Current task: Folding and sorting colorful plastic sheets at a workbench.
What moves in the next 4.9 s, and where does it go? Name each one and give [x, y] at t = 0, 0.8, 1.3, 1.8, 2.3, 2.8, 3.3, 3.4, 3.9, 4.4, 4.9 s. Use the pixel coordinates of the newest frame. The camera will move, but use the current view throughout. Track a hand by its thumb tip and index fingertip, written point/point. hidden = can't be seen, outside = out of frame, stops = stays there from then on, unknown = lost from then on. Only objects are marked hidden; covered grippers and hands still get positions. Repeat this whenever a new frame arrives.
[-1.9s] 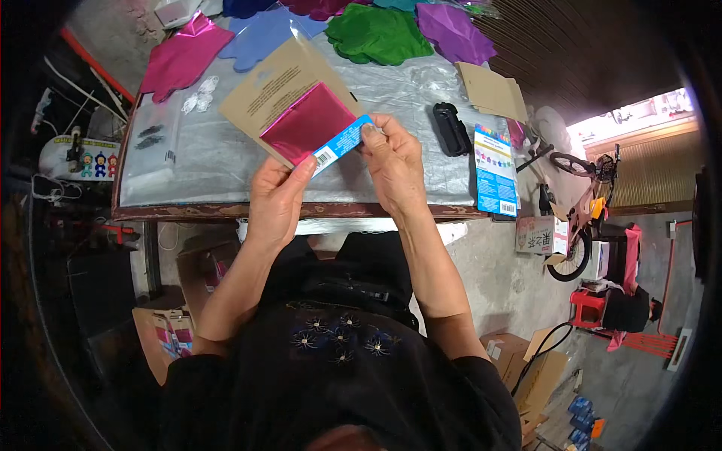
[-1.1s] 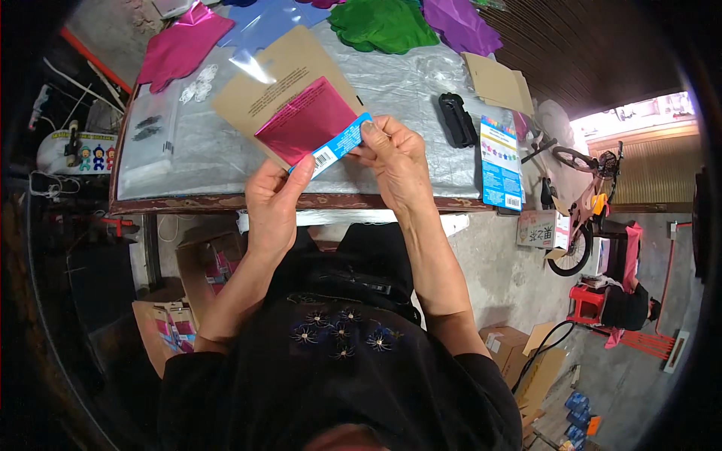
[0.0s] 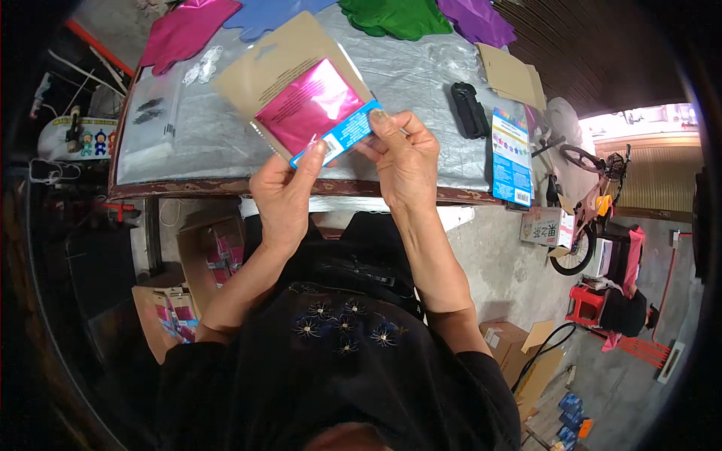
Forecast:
clear packet with cardboard card and folded pink foil: [298, 90] [314, 80] [307, 73] [345, 82] [351, 103] [354, 123] [365, 128] [366, 128] [358, 132] [355, 139] [359, 140]
left hand: [313, 149]/[320, 142] [315, 145]/[334, 135] [316, 142]/[329, 128] [284, 113]/[287, 106] [273, 97]/[280, 106] [292, 84]/[302, 87] [300, 141]/[315, 81] [298, 145]/[311, 79] [302, 148]/[303, 81] [291, 113]/[297, 117] [303, 143]/[312, 112]
right hand: [377, 116]/[383, 128] [391, 109]/[394, 120] [354, 120]/[347, 117] [394, 131]/[385, 129] [405, 145]/[396, 142] [411, 154]/[405, 153] [421, 157]/[416, 156] [422, 156]/[417, 156] [416, 155]/[413, 158] [411, 160]/[407, 159] [413, 155]/[408, 154]

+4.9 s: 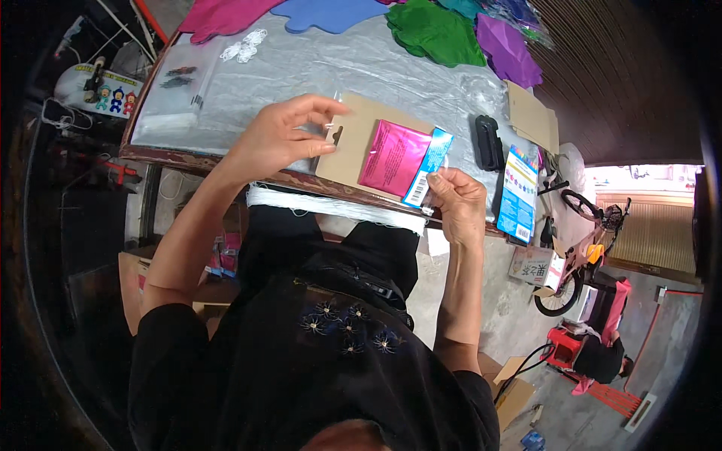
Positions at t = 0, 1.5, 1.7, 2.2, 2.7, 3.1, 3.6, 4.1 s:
clear packet with cardboard card and folded pink foil: [385, 151] [389, 142] [396, 93] [395, 112] [404, 101] [402, 94] [384, 138] [317, 122]
left hand: [332, 143]/[347, 115] [389, 123]/[401, 111] [394, 76]/[399, 85] [368, 72]/[388, 81] [391, 66]/[391, 84] [382, 63]/[382, 78] [378, 95]/[385, 98] [358, 78]/[353, 88]
right hand: [431, 175]/[427, 173] [457, 126]/[447, 128] [467, 128]/[453, 127] [427, 140]/[421, 141] [441, 110]/[436, 121] [434, 98]/[430, 112] [445, 125]/[431, 129] [478, 152]/[478, 146]

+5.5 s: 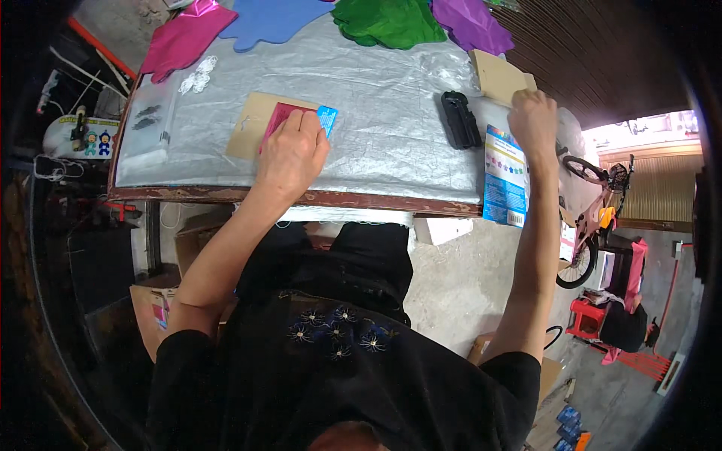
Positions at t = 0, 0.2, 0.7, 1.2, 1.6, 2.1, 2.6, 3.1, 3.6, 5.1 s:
left hand: [319, 135]/[310, 130] [317, 134]/[309, 133] [321, 134]/[312, 132] [316, 139]/[314, 115] [307, 149]/[311, 112] [310, 151]/[315, 113] [314, 153]/[316, 116] unknown
right hand: [514, 106]/[517, 102] [455, 107]/[458, 101] [370, 144]/[370, 138] [367, 109]/[371, 104] [358, 115]/[365, 118] [500, 114]/[497, 104] [501, 119]/[501, 111] [411, 133]/[407, 126] [400, 131]/[397, 126] [393, 119]/[390, 114]

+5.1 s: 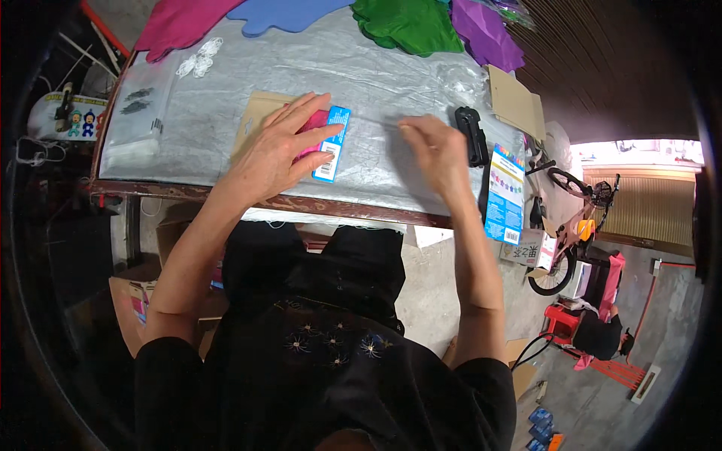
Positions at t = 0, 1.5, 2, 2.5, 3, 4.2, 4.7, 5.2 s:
clear packet with cardboard card and folded pink foil: [290, 135] [336, 111] [345, 86] [343, 99] [337, 156] [336, 238] [328, 166] [328, 130]
left hand: [327, 157]/[338, 127] [314, 55]/[335, 64] [311, 48]/[318, 62] [321, 71]/[325, 86] [328, 79]/[342, 89] [353, 206]/[363, 190] [321, 113]/[336, 103] [321, 72]/[331, 71]
right hand: [406, 129]/[403, 123] [377, 120]/[373, 128] [391, 77]/[387, 93] [379, 86]/[380, 100] [379, 154]/[376, 168] [377, 186]/[383, 187] [555, 194]/[549, 190] [550, 257]/[564, 243]

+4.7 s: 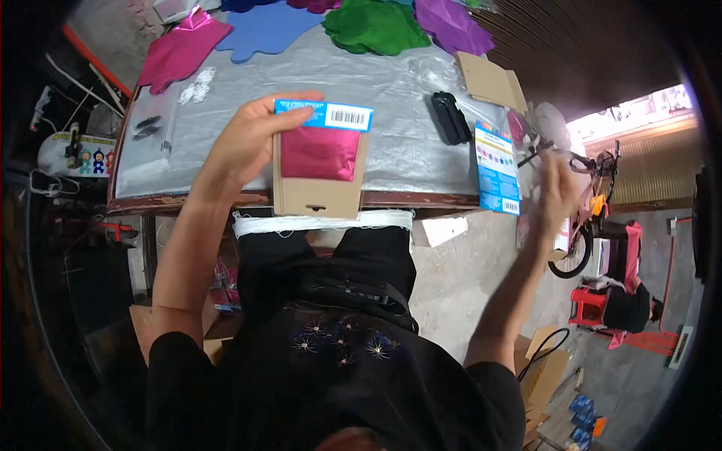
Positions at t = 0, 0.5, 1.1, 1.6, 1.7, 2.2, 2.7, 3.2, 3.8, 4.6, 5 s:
clear packet with cardboard card and folded pink foil: [320, 158] [322, 135] [326, 145] [328, 146] [329, 145] [331, 142] [344, 127] [337, 112] [331, 120] [223, 300] [215, 291]
left hand: [307, 111]/[321, 103] [307, 82]/[317, 82] [312, 103]/[320, 96] [285, 119]/[308, 108] [279, 121]/[305, 110] [300, 101]/[290, 94] [330, 87]/[334, 95] [322, 73]/[324, 81] [306, 78]/[314, 84] [227, 315]/[232, 310] [198, 321]/[196, 332]
right hand: [546, 158]/[540, 156] [562, 234]/[574, 217] [348, 105]/[346, 87] [357, 114]/[349, 104] [364, 120]/[352, 109] [371, 125]/[354, 108] [375, 92]/[365, 101] [376, 128]/[369, 132] [366, 134]/[360, 139] [401, 184]/[394, 182] [393, 224]/[392, 213]

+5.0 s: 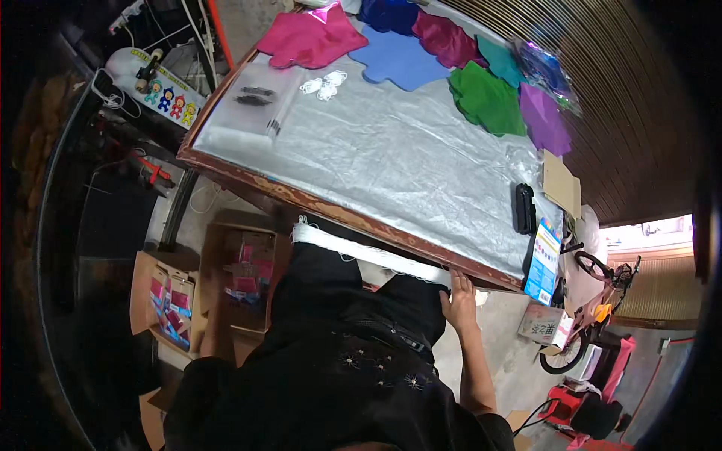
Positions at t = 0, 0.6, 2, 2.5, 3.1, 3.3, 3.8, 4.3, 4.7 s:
pink star-shaped foil balloon: [310, 37] [310, 37] [325, 44] [280, 15] [355, 22] [451, 145] [456, 170] [441, 163] [441, 163]
light blue star-shaped foil balloon: [398, 60] [398, 60] [398, 60] [398, 60] [398, 60] [398, 60] [398, 60] [398, 60] [412, 65]
left hand: [221, 294]/[215, 303] [309, 88]/[312, 77] [324, 63]/[318, 63] [253, 32]/[258, 36] [367, 57]/[364, 49] [426, 173]/[436, 172] [408, 152]/[415, 144] [401, 98]/[396, 96] [398, 85]/[391, 82]
right hand: [447, 284]/[449, 274] [452, 297]/[456, 285] [369, 103]/[363, 82] [328, 79]/[334, 64] [434, 147]/[435, 146] [459, 228]/[461, 225] [442, 199]/[443, 170] [436, 189]/[437, 162] [435, 189]/[436, 162]

